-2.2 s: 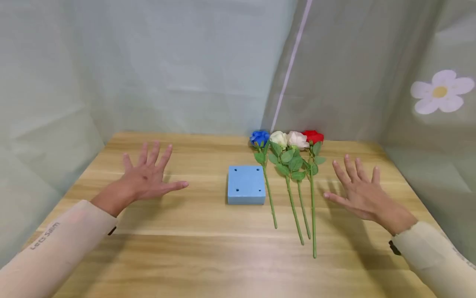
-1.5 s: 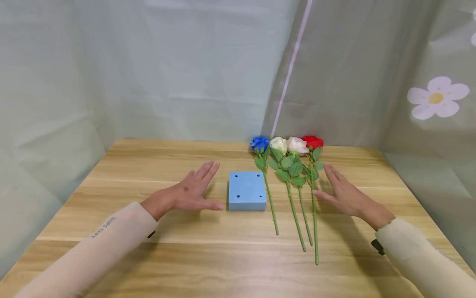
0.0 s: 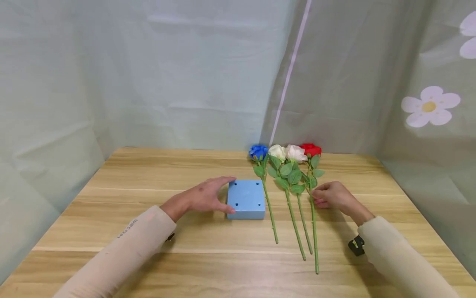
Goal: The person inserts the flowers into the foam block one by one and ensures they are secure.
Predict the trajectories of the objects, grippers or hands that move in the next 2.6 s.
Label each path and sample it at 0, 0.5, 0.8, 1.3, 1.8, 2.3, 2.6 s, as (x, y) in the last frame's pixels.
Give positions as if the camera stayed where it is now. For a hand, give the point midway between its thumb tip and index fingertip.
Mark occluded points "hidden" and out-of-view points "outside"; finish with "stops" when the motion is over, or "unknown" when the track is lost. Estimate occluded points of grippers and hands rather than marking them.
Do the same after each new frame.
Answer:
red rose: (310, 190) (309, 189) (308, 189) (310, 187) (313, 168) (312, 140) (306, 129)
right hand: (306, 194) (301, 194) (299, 195) (302, 194) (305, 180) (303, 156) (297, 147)

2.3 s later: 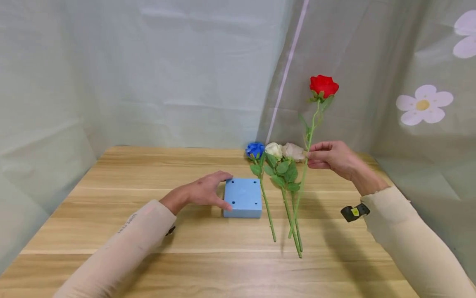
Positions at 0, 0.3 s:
red rose: (309, 141) (304, 130)
right hand: (301, 156) (294, 147)

